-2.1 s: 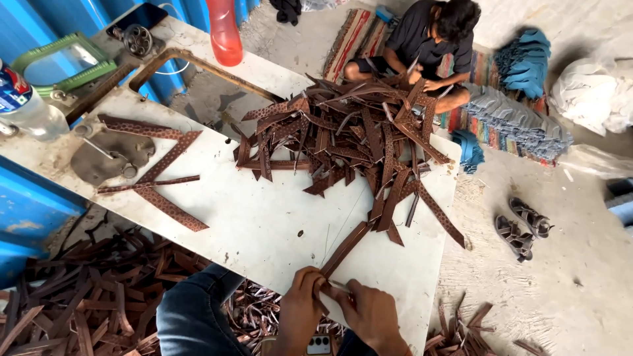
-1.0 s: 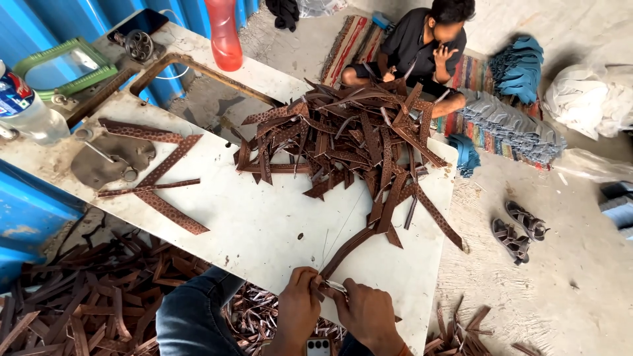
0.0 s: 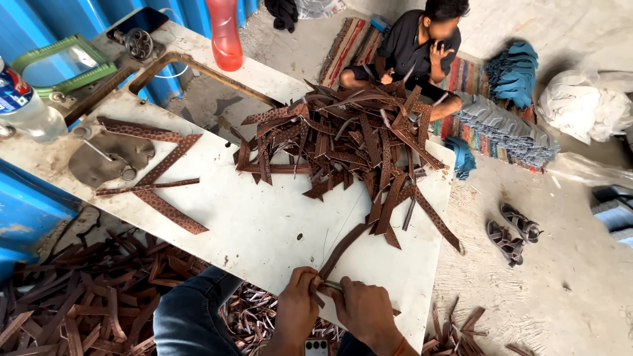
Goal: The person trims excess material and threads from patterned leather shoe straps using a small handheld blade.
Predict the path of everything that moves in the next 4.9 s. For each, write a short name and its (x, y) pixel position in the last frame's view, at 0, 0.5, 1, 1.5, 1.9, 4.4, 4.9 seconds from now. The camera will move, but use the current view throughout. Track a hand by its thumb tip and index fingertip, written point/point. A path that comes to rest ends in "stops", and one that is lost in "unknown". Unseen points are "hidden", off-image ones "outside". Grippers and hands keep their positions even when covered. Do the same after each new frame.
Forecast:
small handheld blade: (333, 286) (334, 284) (335, 289) (335, 290) (330, 288) hidden (354, 300)
brown V-shaped leather strap: hidden hidden hidden hidden hidden (397, 198) (331, 248)
right hand: (332, 291)/(347, 296) (331, 289)/(347, 294) (330, 294)/(347, 300) (332, 294)/(350, 300) (328, 294)/(343, 301) (397, 209)/(406, 203) (353, 306)/(343, 278)

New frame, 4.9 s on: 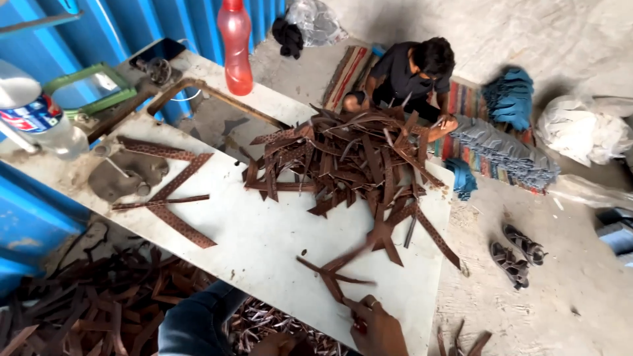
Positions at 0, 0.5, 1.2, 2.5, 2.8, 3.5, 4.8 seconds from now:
small handheld blade: (358, 322) (361, 297) (342, 303) (365, 298) (348, 316) (343, 297) (342, 296)
brown V-shaped leather strap: (421, 217) (421, 217) (421, 217) (347, 259) (327, 283) (337, 277) (335, 278)
thin brown leather strip: (331, 274) (312, 288) (178, 299) hidden hidden hidden hidden
thin brown leather strip: hidden hidden hidden (351, 266) (319, 292) (306, 293) (315, 282)
left hand: (289, 349)/(288, 345) (329, 294)/(322, 283) (188, 292)/(198, 290) (280, 327)/(277, 323) unknown
right hand: (357, 329)/(347, 300) (361, 300)/(362, 284) (335, 306)/(345, 289) (368, 296)/(366, 284) (347, 320)/(348, 304) (337, 296)/(339, 294) (341, 301)/(352, 307)

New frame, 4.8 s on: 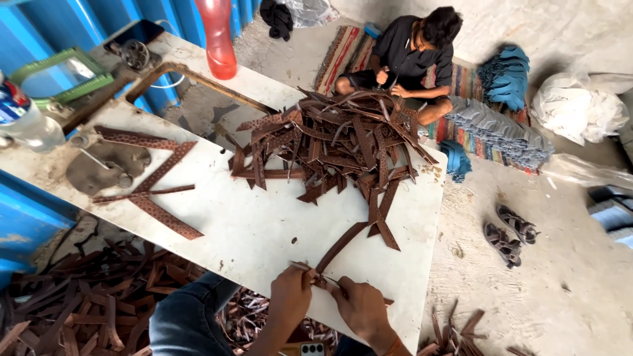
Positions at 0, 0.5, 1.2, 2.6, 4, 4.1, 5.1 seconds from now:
thin brown leather strip: (305, 269) (307, 279) (303, 283) (304, 280) (314, 270) (318, 263) (294, 274)

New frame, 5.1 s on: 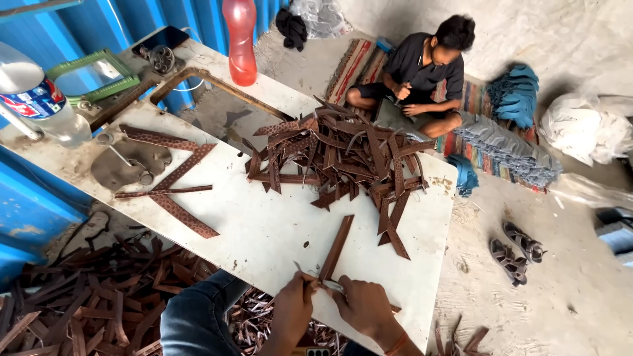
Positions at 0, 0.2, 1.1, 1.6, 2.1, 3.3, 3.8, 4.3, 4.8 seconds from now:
small handheld blade: (333, 286) (331, 286) (331, 288) (331, 287) (329, 287) (338, 300) (362, 270) (384, 242) (356, 284)
brown V-shaped leather strap: (327, 270) (328, 270) (329, 274) (330, 272) (328, 272) (335, 282) (333, 274) hidden hidden
brown V-shaped leather strap: hidden hidden hidden hidden hidden hidden hidden (379, 202) (356, 230)
right hand: (333, 291)/(344, 293) (332, 291)/(343, 291) (331, 293)/(345, 294) (333, 293)/(343, 295) (328, 293)/(342, 294) (333, 302)/(343, 294) (337, 300)/(330, 288) (384, 251)/(391, 242) (349, 285)/(359, 270)

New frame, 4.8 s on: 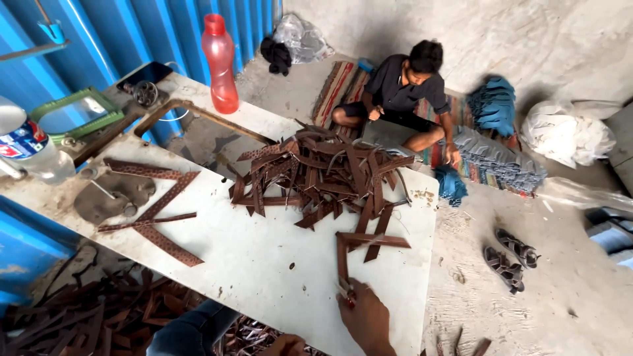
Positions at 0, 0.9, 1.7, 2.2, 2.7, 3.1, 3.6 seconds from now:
small handheld blade: (347, 295) (352, 316) (327, 296) (333, 301) (325, 294) stops
brown V-shaped leather strap: (345, 240) (304, 284) (313, 276) stops
left hand: (301, 342)/(304, 337) (289, 290)/(281, 295) (310, 299)/(307, 288) (304, 286)/(306, 285) (308, 284)/(306, 288) (308, 293)/(308, 285) (304, 291)/(303, 280)
right hand: (340, 296)/(349, 281) (353, 316)/(355, 304) (316, 295)/(319, 291) (323, 303)/(339, 309) (319, 299)/(337, 306) (318, 298)/(336, 308) (321, 292)/(334, 309)

